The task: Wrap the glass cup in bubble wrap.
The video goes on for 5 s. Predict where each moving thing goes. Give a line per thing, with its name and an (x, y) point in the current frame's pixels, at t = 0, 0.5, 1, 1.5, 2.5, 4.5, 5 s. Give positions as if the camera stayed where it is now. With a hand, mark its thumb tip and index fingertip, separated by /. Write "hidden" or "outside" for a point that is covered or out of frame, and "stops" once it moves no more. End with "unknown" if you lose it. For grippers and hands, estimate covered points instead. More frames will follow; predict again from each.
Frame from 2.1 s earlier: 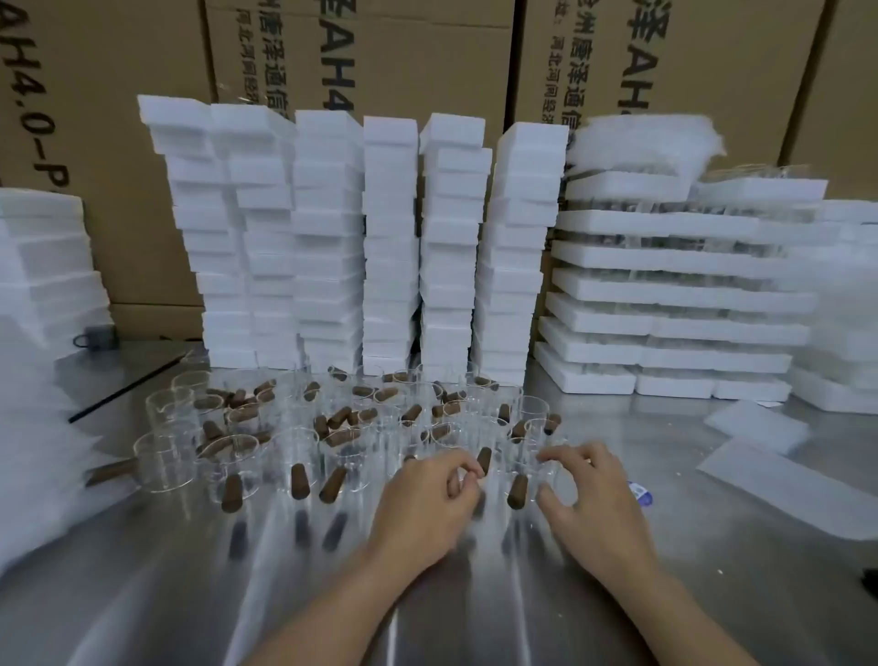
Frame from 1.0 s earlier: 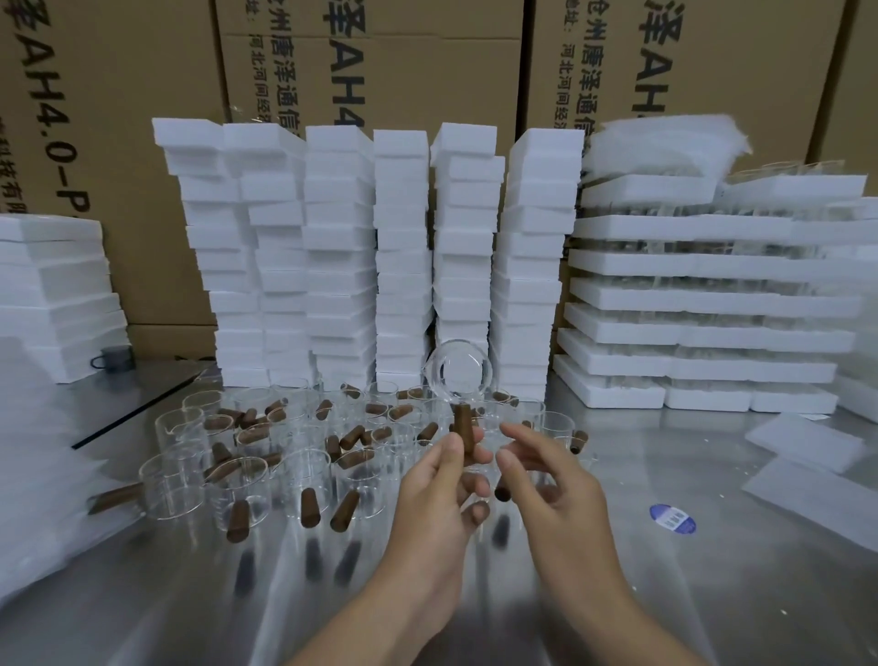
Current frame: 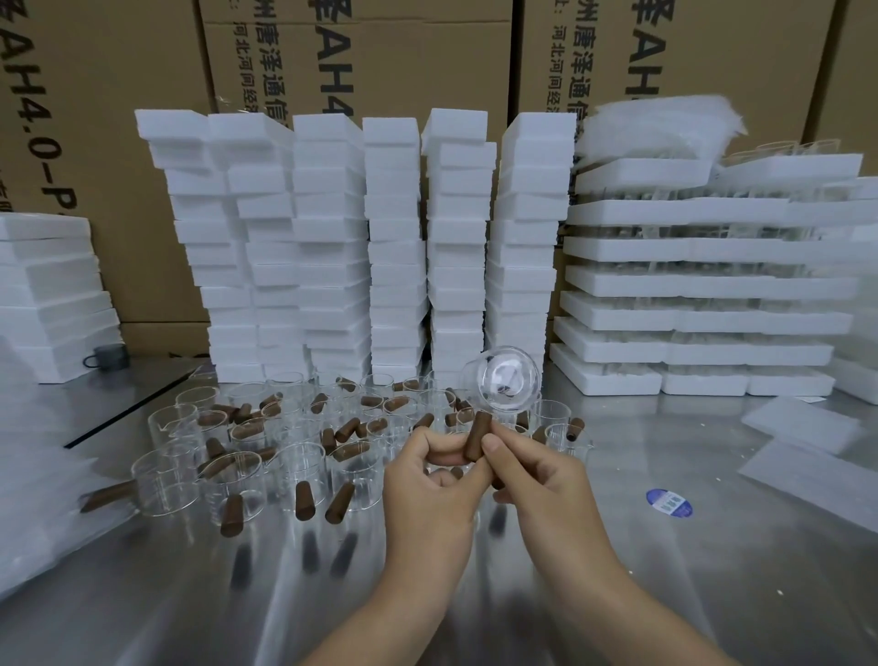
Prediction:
glass cup with wooden handle: (499, 387) (475, 394) (499, 414) (494, 392) (475, 392) hidden hidden
left hand: (496, 452)/(475, 444) (511, 465)/(490, 461) (509, 448)/(469, 369) (497, 415)/(472, 377) (483, 403)/(495, 395) unknown
right hand: (488, 441)/(470, 419) (487, 441)/(482, 431) (537, 413)/(531, 393) (503, 432)/(516, 369) (503, 434)/(519, 367) unknown

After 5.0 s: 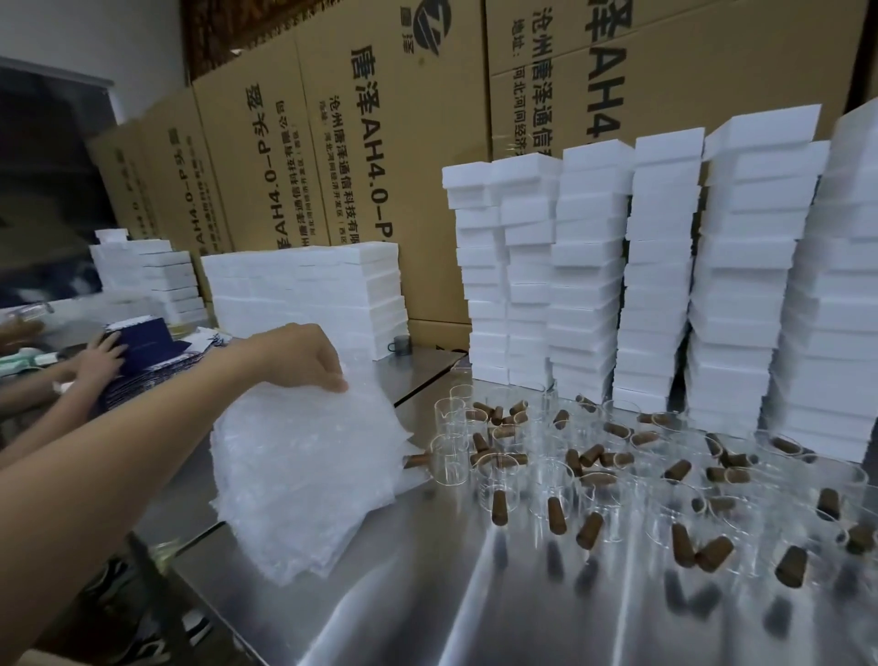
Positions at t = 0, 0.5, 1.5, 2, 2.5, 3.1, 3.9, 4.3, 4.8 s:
glass cup with wooden handle: hidden hidden outside (841, 576) outside outside (853, 530) (836, 594) outside
bubble wrap sheet: hidden hidden outside outside outside (765, 622) (734, 496) (697, 518) (773, 609)

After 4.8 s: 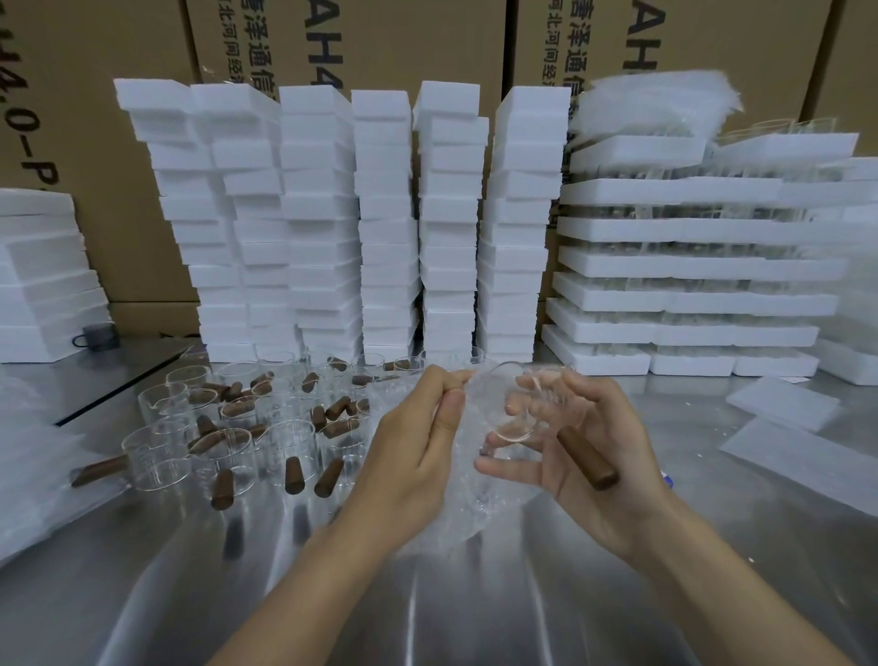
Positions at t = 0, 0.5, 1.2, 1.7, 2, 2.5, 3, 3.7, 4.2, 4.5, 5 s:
glass cup with wooden handle: (528, 408) (535, 406) (516, 434) (508, 420) (488, 408) (470, 411) (458, 437) (454, 417) (446, 411) (446, 425) (451, 423)
bubble wrap sheet: (460, 474) (458, 475) (455, 493) (406, 422) (433, 453) (438, 474) (434, 493) (467, 417) (459, 424) (470, 438) (478, 422)
left hand: (460, 384)/(471, 412) (456, 387)/(454, 422) (464, 386)/(467, 411) (518, 425)/(515, 427) (421, 350)/(368, 313) (478, 427)/(473, 387) (509, 426)/(476, 344) (471, 426)/(453, 355) (448, 400)/(435, 367) (478, 427)/(461, 398) (483, 413)/(454, 381)
right hand: (547, 376)/(512, 385) (565, 369)/(515, 380) (495, 453)/(493, 391) (500, 433)/(481, 400) (515, 393)/(505, 372) (497, 423)/(497, 367) (458, 485)/(440, 434) (484, 435)/(497, 366) (484, 435)/(489, 371) (468, 447)/(472, 382) (472, 430)/(485, 372)

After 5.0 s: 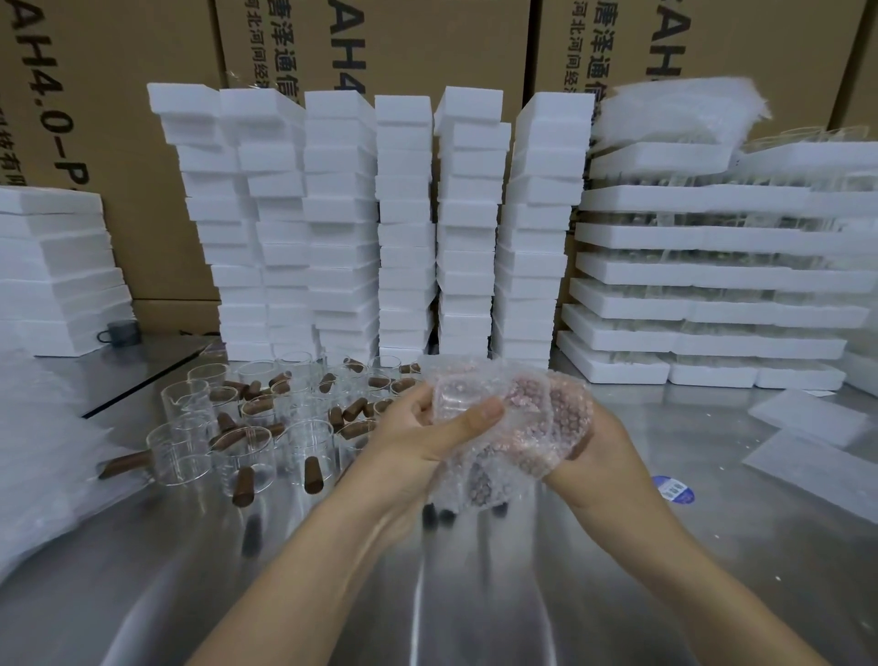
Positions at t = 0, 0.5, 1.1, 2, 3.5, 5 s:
glass cup with wooden handle: (473, 428) (435, 396) (407, 396) (478, 431) (535, 460) (503, 436)
bubble wrap sheet: (501, 428) (453, 410) (455, 391) (501, 439) (555, 467) (521, 434)
left hand: (507, 420)/(475, 386) (423, 354)/(452, 374) (424, 354)/(410, 342) (506, 417)/(468, 383) (575, 468)/(542, 435) (535, 456)/(516, 386)
right hand: (496, 436)/(509, 378) (465, 496)/(461, 480) (540, 416)/(565, 425) (505, 435)/(501, 398) (571, 375)/(539, 392) (532, 427)/(531, 416)

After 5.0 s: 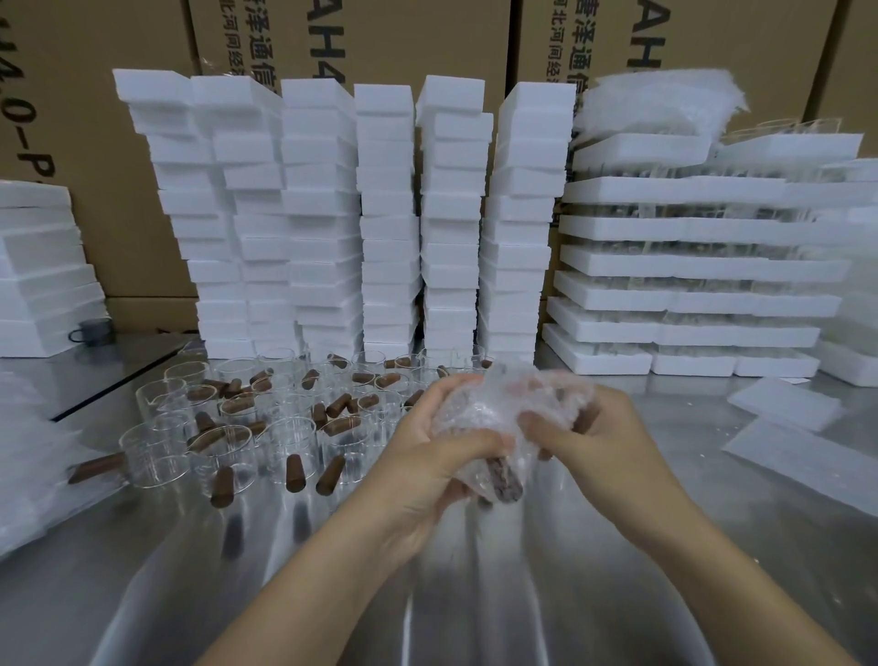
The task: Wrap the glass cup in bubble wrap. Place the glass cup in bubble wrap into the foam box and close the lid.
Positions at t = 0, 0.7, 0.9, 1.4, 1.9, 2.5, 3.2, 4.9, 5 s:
bubble wrap sheet: (505, 426) (479, 424) (474, 427) (493, 420) hidden hidden hidden hidden hidden
white foam box base: (539, 96) (539, 96) (539, 96) (539, 96) (539, 96) hidden hidden (650, 380) (650, 380)
white foam box lid: (536, 125) (536, 125) (536, 125) (536, 125) (536, 125) hidden hidden (653, 411) (653, 411)
left hand: (518, 448)/(499, 377) (507, 455)/(489, 379) (511, 460)/(495, 383) (499, 454)/(474, 371) unknown
right hand: (515, 419)/(515, 407) (510, 399)/(517, 396) (492, 417)/(472, 456) (519, 404)/(503, 395) unknown

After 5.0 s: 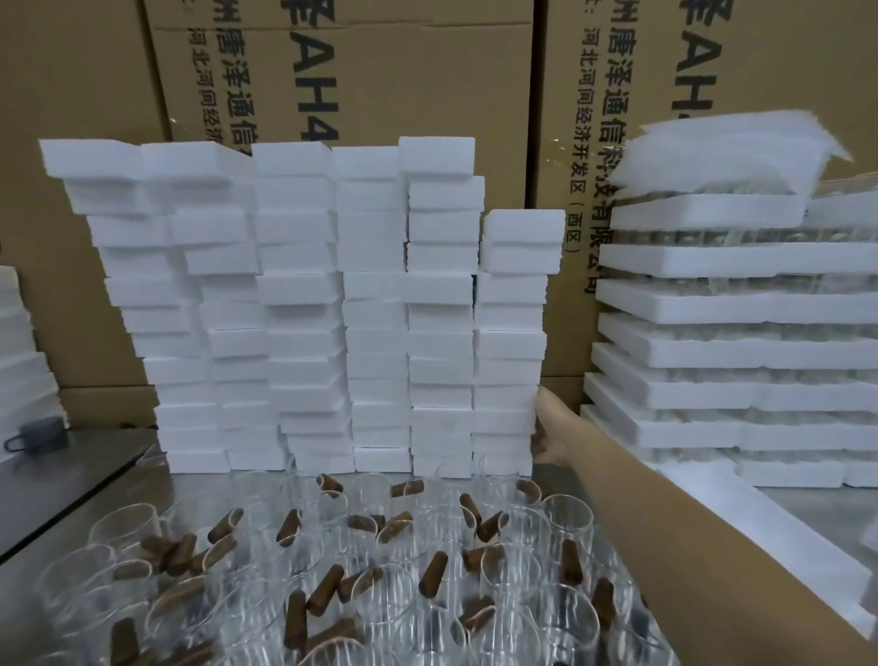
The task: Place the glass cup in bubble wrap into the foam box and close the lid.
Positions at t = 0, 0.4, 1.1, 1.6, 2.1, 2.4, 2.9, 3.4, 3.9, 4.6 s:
glass cup with wooden handle: hidden hidden outside (336, 614) (325, 621) outside outside outside outside outside
bubble wrap sheet: hidden hidden outside (343, 605) (336, 608) outside outside outside outside outside
white foam box base: (761, 529) (761, 529) (694, 473) (616, 606) outside outside outside outside outside outside

